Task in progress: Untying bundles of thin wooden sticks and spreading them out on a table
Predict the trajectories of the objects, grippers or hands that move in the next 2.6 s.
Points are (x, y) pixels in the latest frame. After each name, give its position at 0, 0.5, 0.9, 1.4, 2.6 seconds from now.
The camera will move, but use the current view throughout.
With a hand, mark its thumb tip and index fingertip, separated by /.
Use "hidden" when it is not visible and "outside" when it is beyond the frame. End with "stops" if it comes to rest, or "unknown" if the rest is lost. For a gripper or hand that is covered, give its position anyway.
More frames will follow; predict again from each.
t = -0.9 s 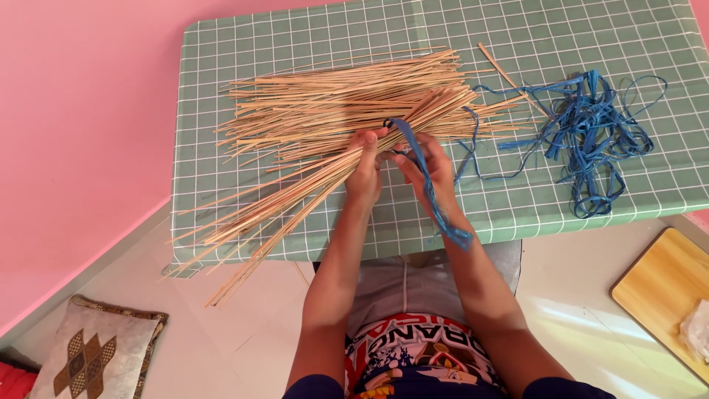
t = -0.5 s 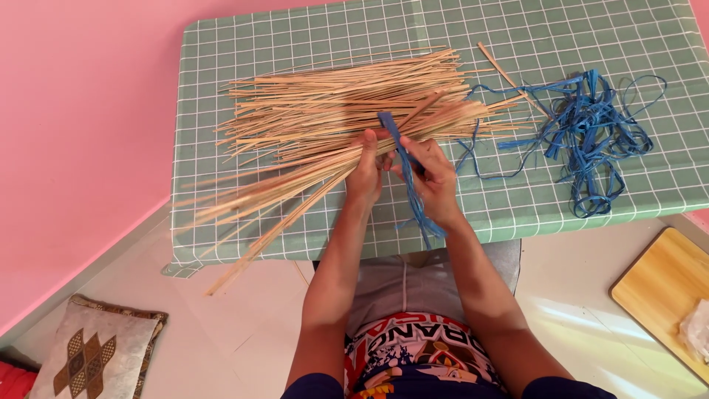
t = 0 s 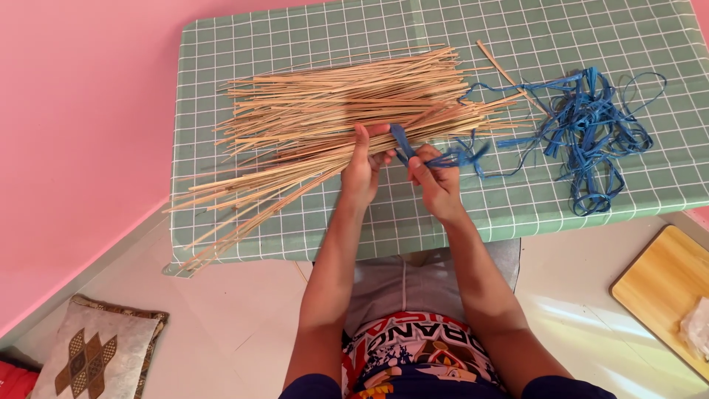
bundle of thin wooden sticks: (332, 161) (323, 163) (319, 160) (330, 148) (368, 145)
blue ribbon tie: (412, 156) (414, 172) (417, 178) (410, 169) (430, 171)
left hand: (357, 126)/(389, 125) (360, 131)/(387, 126) (365, 135)/(390, 128) (365, 122)/(369, 119) (395, 121)/(409, 130)
right hand: (412, 157)/(407, 180) (401, 172)/(400, 188) (404, 175)/(401, 189) (413, 184)/(398, 178) (484, 149)/(483, 98)

